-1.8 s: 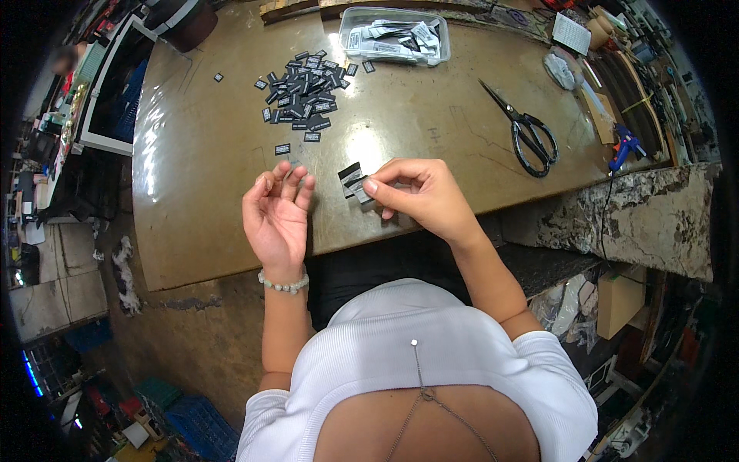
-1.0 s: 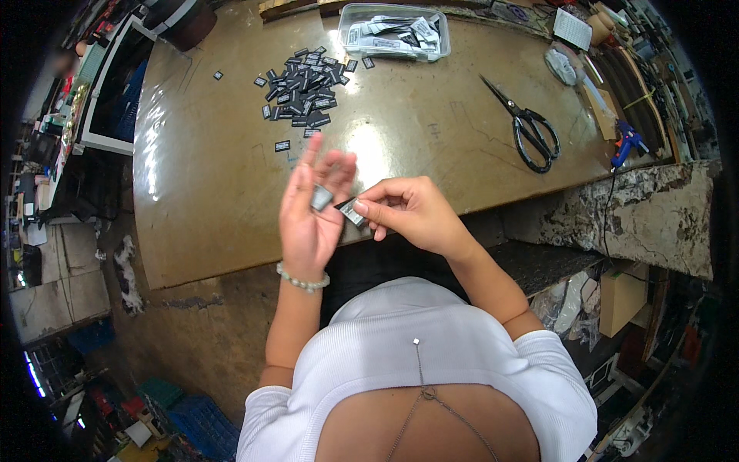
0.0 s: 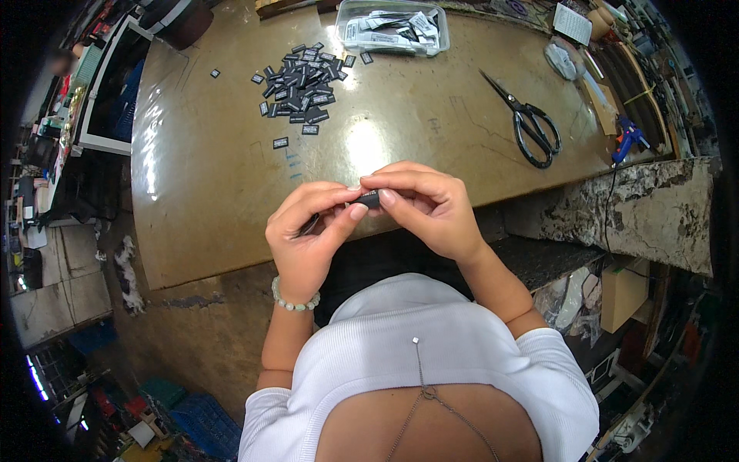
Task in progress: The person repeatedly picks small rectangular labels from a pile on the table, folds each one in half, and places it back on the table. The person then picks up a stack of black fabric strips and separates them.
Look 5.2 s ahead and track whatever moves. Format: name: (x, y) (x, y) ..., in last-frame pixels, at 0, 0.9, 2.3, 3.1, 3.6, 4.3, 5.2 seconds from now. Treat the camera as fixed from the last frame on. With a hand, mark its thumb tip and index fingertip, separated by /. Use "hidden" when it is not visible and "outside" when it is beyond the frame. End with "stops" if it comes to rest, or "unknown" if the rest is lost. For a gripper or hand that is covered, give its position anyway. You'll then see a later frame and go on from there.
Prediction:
small black fabric label: (367, 200) (374, 223) (373, 205) (381, 194) stops
small black fabric label: (308, 224) (319, 252) (334, 214) (337, 224) stops
left hand: (359, 207)/(353, 191) (378, 234)/(366, 209) (362, 200)/(363, 196) (372, 207)/(369, 185) (375, 206)/(371, 183) (377, 205)/(360, 164) (372, 199)/(374, 196)
right hand: (381, 207)/(366, 183) (384, 224)/(382, 203) (389, 212)/(384, 196) (393, 205)/(394, 186) (394, 201)/(408, 178) (392, 203)/(385, 196) (397, 191)/(389, 193)

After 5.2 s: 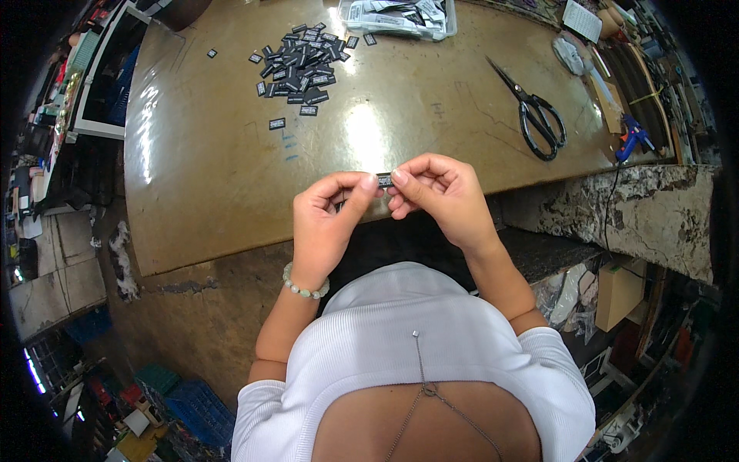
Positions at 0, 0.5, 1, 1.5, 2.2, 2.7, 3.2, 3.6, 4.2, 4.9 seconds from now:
small black fabric label: (339, 206) (341, 202) (324, 199) (345, 193) (359, 172) (375, 185) (379, 201) (386, 204) (386, 190) (383, 176)
left hand: (372, 184)/(373, 181) (355, 175)/(368, 178) (286, 161)/(324, 146) (341, 177)/(324, 119) (351, 177)/(347, 169) (367, 191)/(361, 169) (375, 211)/(366, 185) (380, 212)/(373, 188) (370, 181)/(364, 180) (376, 188)/(373, 167)
right hand: (399, 176)/(390, 178) (388, 180)/(386, 182) (347, 165)/(340, 142) (370, 194)/(371, 174) (374, 181)/(366, 168) (392, 186)/(380, 168) (387, 210)/(382, 184) (392, 213)/(390, 188) (396, 187)/(384, 172) (397, 186)/(399, 171)

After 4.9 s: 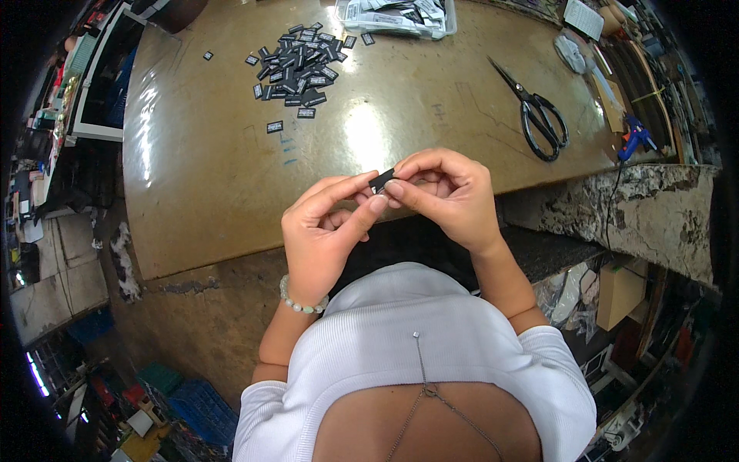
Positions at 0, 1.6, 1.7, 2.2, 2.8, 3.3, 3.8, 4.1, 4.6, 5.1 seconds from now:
small black fabric label: (382, 181) (379, 181) (379, 186) (385, 177) (388, 174) (391, 177) (381, 176) (386, 176) (376, 176) (363, 184)
left hand: (375, 194)/(371, 172) (371, 193)/(358, 156) (372, 195)/(358, 153) (368, 177)/(359, 148) (375, 176)/(367, 143) (377, 178)/(367, 143) (370, 174)/(355, 135) (374, 174)/(350, 133) (367, 172)/(346, 137) (348, 183)/(340, 170)
right hand: (396, 191)/(398, 175) (387, 192)/(381, 185) (389, 191)/(382, 186) (408, 175)/(394, 157) (401, 173)/(399, 172) (397, 163)/(388, 167) (395, 168)/(387, 168) (397, 166)/(386, 170) (390, 167)/(383, 171) (369, 167)/(371, 169)

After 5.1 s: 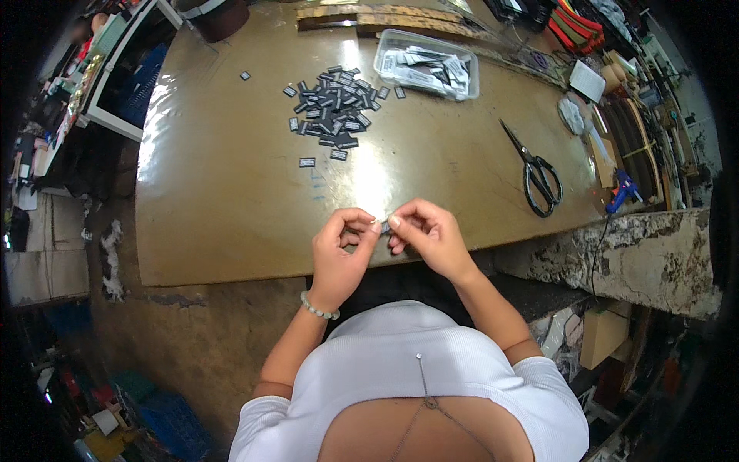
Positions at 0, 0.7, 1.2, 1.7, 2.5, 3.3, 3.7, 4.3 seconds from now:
pile of folded black labels: (334, 107) (336, 87) (294, 106) (288, 109) (273, 113) (272, 113) (271, 112) (274, 102)
black scissors: (532, 165) (526, 160) (526, 161) (525, 161) (564, 153) stops
dark worn board: (537, 299) (537, 299) (537, 299) (537, 299) hidden (538, 315) (554, 304) (563, 305)
left hand: (371, 226)/(364, 213) (373, 113)/(353, 81) (396, 94)/(360, 61) (274, 85)/(273, 72) (269, 92)/(272, 75) (276, 104)/(279, 96) (267, 102)/(268, 92) (298, 112)/(283, 83)
right hand: (393, 213)/(392, 214) (521, 174)/(538, 160) (523, 177)/(538, 164) (523, 178)/(538, 165) (574, 199)/(587, 197) (585, 307)/(591, 314) (531, 298)/(538, 310) (542, 296)/(535, 302)

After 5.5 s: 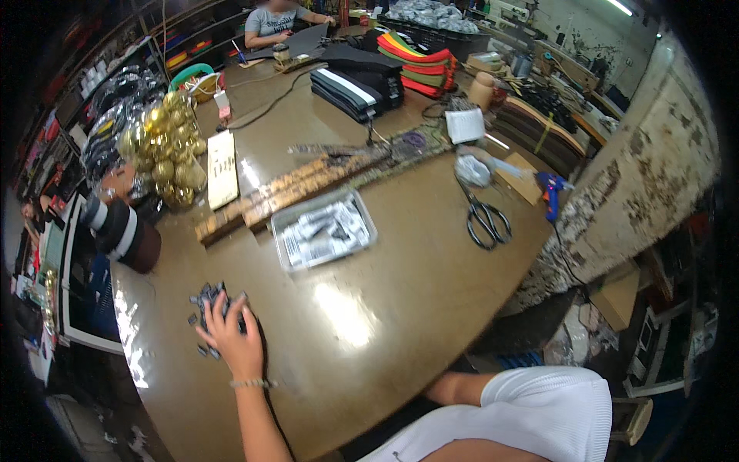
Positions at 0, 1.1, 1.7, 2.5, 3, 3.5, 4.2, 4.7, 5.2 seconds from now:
left hand: (245, 312)/(242, 301) (361, 397)/(352, 387) (357, 390)/(348, 382) (356, 395)/(347, 387) (357, 393)/(348, 387) (354, 395)/(349, 392) (353, 395)/(350, 393) (354, 394)/(346, 396) (351, 395)/(344, 394)
right hand: (408, 392)/(403, 383) (500, 278)/(463, 280) (396, 67)/(407, 101) (387, 65)/(396, 94) (388, 70)/(394, 95) (391, 61)/(397, 88) (385, 62)/(405, 89) (388, 61)/(380, 78) (382, 66)/(394, 84)

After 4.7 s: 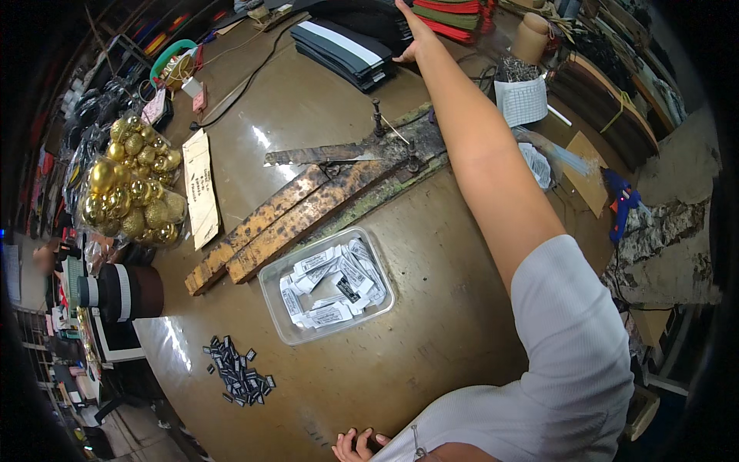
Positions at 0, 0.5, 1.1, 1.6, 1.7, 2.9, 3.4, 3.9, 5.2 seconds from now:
stack of black fabric strips: (360, 17) (352, 11) (366, 26) (391, 30) (391, 30) (361, 12) (355, 14) stops
left hand: (375, 432)/(367, 431) (372, 431)/(366, 430) (379, 433)/(372, 432) (388, 437)/(380, 436) (390, 438)/(381, 436) (376, 435)/(367, 432) (373, 436)/(365, 433) (373, 432)/(363, 430) (368, 432)/(361, 430)
right hand: outside/(387, 20) (386, 7)/(407, 26) outside/(392, 27) outside/(377, 15) outside/(380, 17) outside/(391, 27) (384, 3)/(392, 25) (385, 1)/(388, 30) (364, 11)/(368, 34)

